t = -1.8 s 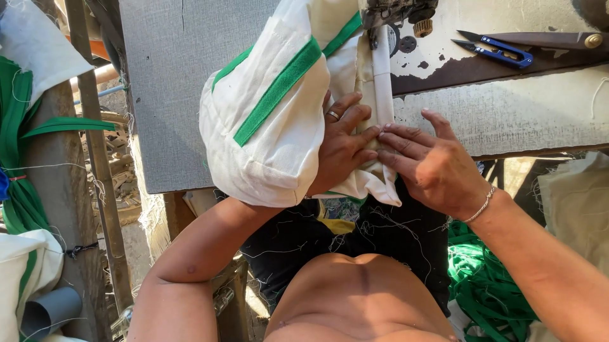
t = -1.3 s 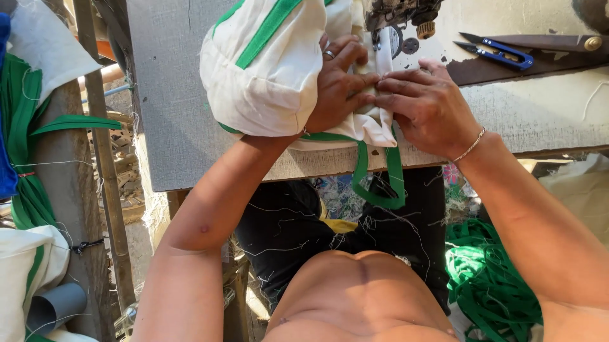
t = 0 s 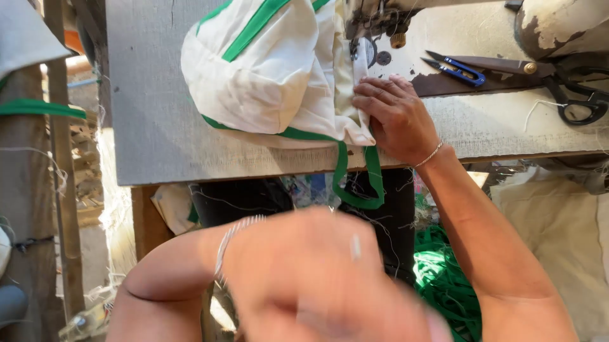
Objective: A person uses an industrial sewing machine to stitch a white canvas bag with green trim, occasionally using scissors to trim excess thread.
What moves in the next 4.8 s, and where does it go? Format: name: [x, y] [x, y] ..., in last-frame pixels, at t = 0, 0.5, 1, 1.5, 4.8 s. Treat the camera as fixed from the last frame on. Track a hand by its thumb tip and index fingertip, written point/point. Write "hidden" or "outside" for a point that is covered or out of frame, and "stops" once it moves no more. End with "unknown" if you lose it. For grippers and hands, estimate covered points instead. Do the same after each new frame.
white canvas bag with green straps: [276, 71] [269, 85] [231, 69] [252, 110] [247, 119]
left hand: outside [361, 186]/[362, 192] [302, 129]/[286, 93] [373, 192]/[364, 187] [355, 148]/[338, 156]
right hand: [363, 108]/[351, 104] [381, 160]/[378, 140] [435, 65]/[422, 62] [343, 182]/[337, 165] unknown

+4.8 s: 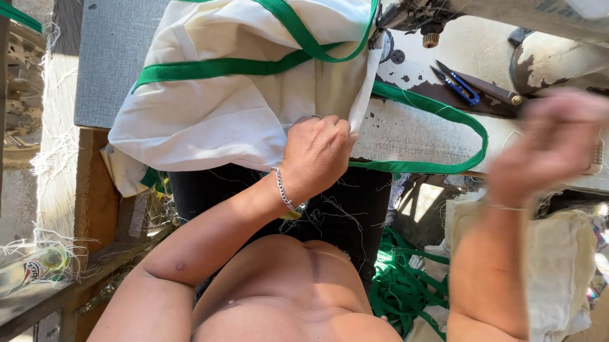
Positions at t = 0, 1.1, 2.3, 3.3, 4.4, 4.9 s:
white canvas bag with green straps: [252, 85] [265, 78] [261, 80] [269, 65] [337, 95] [278, 96]
left hand: [357, 140]/[339, 145] [357, 143]/[359, 95] [355, 147]/[341, 152] [360, 139]/[351, 140] [242, 232]/[265, 227] [156, 164]/[144, 167]

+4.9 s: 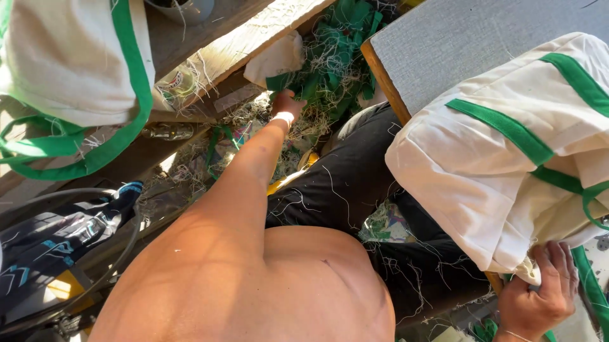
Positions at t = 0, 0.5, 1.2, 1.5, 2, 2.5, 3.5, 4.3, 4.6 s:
white canvas bag with green straps: [509, 147] [510, 136] [511, 126] [508, 127] [541, 153] [535, 119] [564, 138] [521, 133] [513, 132]
green zippered fabric panel: hidden hidden [310, 93] [311, 93] [316, 175] outside [530, 220] [539, 225] [539, 224]
left hand: [307, 100]/[293, 94] [294, 97]/[295, 90] [306, 111]/[292, 99] [298, 109]/[300, 104] [319, 158]/[330, 137] outside [580, 237]/outside [598, 217]/outside [595, 217]/outside
right hand: [538, 267]/[535, 248] [563, 258]/[556, 232] [571, 241]/[563, 222] [566, 240]/[562, 222] [590, 259]/[584, 240] [590, 256]/[597, 236] outside outside [602, 259]/[602, 239]

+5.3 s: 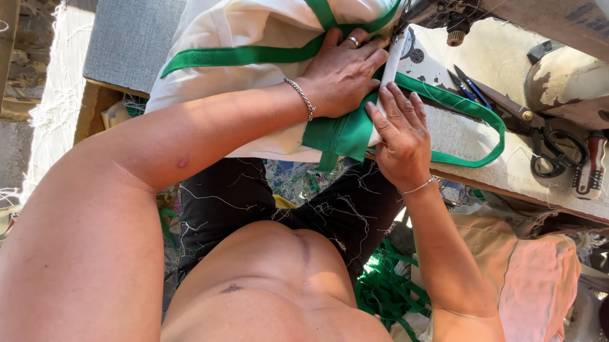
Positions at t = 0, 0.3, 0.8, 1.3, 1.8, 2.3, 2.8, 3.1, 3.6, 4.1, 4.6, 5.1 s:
white canvas bag with green straps: [257, 62] [258, 61] [263, 60] [267, 50] [283, 39] [286, 48] [290, 48] [297, 58] [288, 75] [275, 69] [265, 73] [267, 73]
green zippered fabric panel: [347, 122] [348, 122] [348, 121] [350, 121] [355, 111] [369, 75] [372, 78] [370, 79] [383, 119] [371, 105] [354, 101] [352, 102]
left hand: [381, 84]/[384, 57] [377, 83]/[384, 58] [378, 90]/[380, 63] [373, 91]/[385, 63] [376, 91]/[387, 58] [363, 148]/[369, 119] [340, 107]/[336, 98] [300, 111]/[291, 110] [362, 165]/[375, 141] [332, 159]/[358, 126] [319, 174]/[350, 147] [320, 178]/[351, 162]
right hand: [389, 121]/[366, 103] [380, 121]/[365, 104] [379, 125]/[366, 105] [384, 126]/[368, 109] [383, 116]/[372, 100] [377, 162]/[381, 157] [342, 164]/[345, 157] [333, 157]/[348, 133] [347, 213]/[351, 223] [323, 211]/[331, 210] [361, 169]/[343, 164] [355, 181]/[362, 160]

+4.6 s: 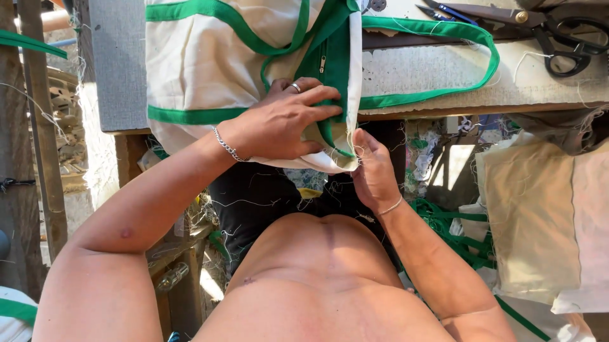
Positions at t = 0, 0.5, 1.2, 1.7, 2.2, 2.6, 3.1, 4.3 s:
white canvas bag with green straps: [238, 76] [239, 75] [244, 96] [240, 94] [240, 90] [239, 88] [245, 89] [244, 71]
left hand: [317, 152]/[337, 116] [320, 155]/[345, 130] [339, 148]/[332, 140] [338, 150]/[328, 140] [338, 163]/[334, 148] [333, 170]/[331, 157] [334, 73]/[350, 27] [332, 137]/[349, 110]
right hand: [357, 135]/[341, 136] [354, 148]/[354, 125] [345, 135]/[340, 142] [358, 133]/[354, 123] [333, 140]/[327, 133] [334, 140]/[326, 133] [343, 135]/[338, 137] [352, 140]/[346, 134]

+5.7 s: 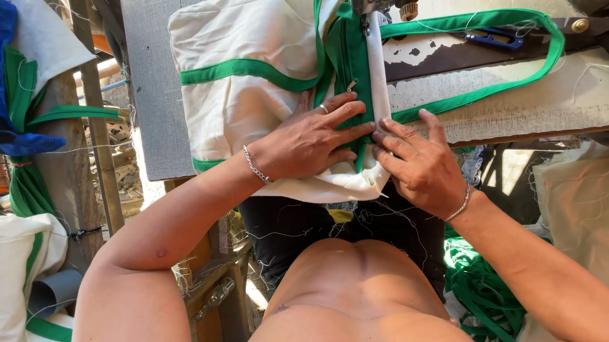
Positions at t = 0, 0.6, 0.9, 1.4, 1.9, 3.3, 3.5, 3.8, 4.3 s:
white canvas bag with green straps: [266, 90] [262, 90] [253, 86] [247, 79] [256, 72] [253, 71] [292, 63] [306, 53] [274, 38]
green zippered fabric panel: [350, 76] [348, 60] [340, 58] [340, 56] [340, 54] [330, 10] outside outside hidden
left hand: [356, 157]/[373, 125] [359, 138]/[373, 110] [336, 136]/[359, 109] [341, 138]/[363, 105] [342, 138]/[364, 108] [327, 54]/[333, 5] [317, 21]/outside [312, 4]/outside unknown
right hand: [384, 159]/[372, 152] [375, 133]/[368, 128] [366, 141]/[357, 131] [366, 138]/[353, 127] [370, 136]/[360, 129] [366, 79]/[349, 77] [369, 82]/[365, 85] [370, 79]/[367, 71] [370, 72]/[384, 75]

